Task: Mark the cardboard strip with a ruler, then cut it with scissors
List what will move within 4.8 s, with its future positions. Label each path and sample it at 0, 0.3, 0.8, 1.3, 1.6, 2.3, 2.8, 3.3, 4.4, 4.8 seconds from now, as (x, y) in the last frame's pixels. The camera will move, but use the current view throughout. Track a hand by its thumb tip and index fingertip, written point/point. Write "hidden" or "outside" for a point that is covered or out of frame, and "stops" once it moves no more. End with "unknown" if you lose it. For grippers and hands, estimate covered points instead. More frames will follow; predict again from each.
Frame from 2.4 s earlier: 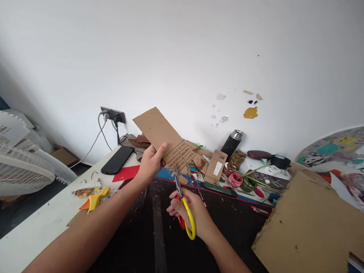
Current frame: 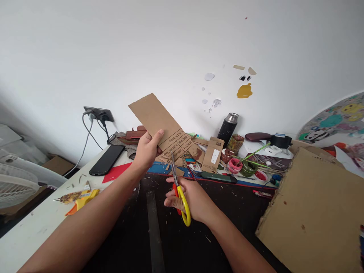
brown cardboard strip: (160, 126) (160, 125) (163, 126) (163, 131) (163, 132) (163, 134) (164, 134) (165, 132) (166, 129) (167, 133)
left hand: (166, 129)/(159, 138) (165, 129)/(159, 138) (170, 132)/(163, 140) (170, 134)/(163, 142) (170, 134)/(163, 144) (170, 135)/(163, 144) (171, 136)/(164, 144) (170, 135)/(164, 143) (175, 136)/(168, 142) (174, 137)/(167, 144)
right hand: (155, 206)/(164, 181) (157, 199)/(166, 181) (166, 183)/(169, 184) (168, 180)/(173, 187) (170, 180)/(175, 189) (175, 180)/(175, 189) (173, 181)/(177, 190) stops

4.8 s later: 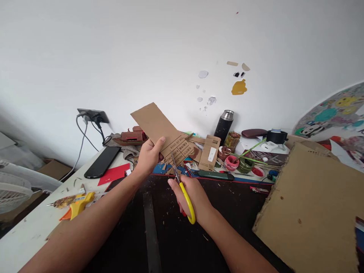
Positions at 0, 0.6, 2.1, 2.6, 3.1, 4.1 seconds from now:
right hand: (168, 180)/(173, 191) (168, 180)/(171, 190) (156, 196)/(166, 188) unknown

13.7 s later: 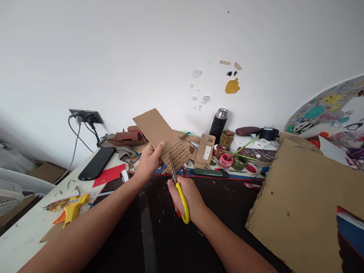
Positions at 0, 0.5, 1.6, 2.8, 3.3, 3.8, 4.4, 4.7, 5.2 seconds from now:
right hand: (166, 181)/(170, 191) (161, 184)/(166, 189) (158, 185)/(167, 190) (166, 181)/(168, 192) (166, 182)/(169, 193) (161, 184)/(167, 191) (163, 183)/(167, 193) (162, 184)/(166, 191) (159, 182)/(165, 187)

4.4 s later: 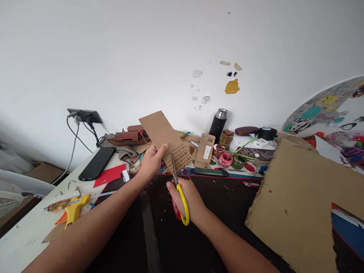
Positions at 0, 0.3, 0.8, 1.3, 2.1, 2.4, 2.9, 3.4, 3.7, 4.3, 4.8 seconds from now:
brown cardboard strip: (165, 142) (164, 140) (160, 138) (164, 139) (167, 143) (166, 142) (166, 143) (166, 142) (166, 141) (141, 123) (156, 131)
scissors with yellow and red handles: (177, 187) (177, 186) (177, 184) (177, 187) (179, 189) (179, 188) (179, 188) (178, 189) (178, 188) (174, 192) (192, 176)
left hand: (170, 144)/(164, 150) (169, 143)/(162, 150) (166, 140)/(159, 148) (169, 143)/(162, 151) (172, 145)/(164, 152) (172, 145)/(165, 152) (172, 145)/(165, 152) (172, 145)/(165, 152) (171, 144)/(165, 152) (144, 125)/(139, 135) (159, 133)/(154, 139)
right hand: (165, 182)/(168, 192) (164, 184)/(167, 191) (161, 182)/(166, 187) (161, 186)/(165, 190) (160, 189)/(166, 191) (163, 185)/(170, 192) (166, 183)/(169, 192) (168, 183)/(170, 192) (164, 183)/(169, 192) (159, 192)/(163, 196) (182, 162)/(179, 172)

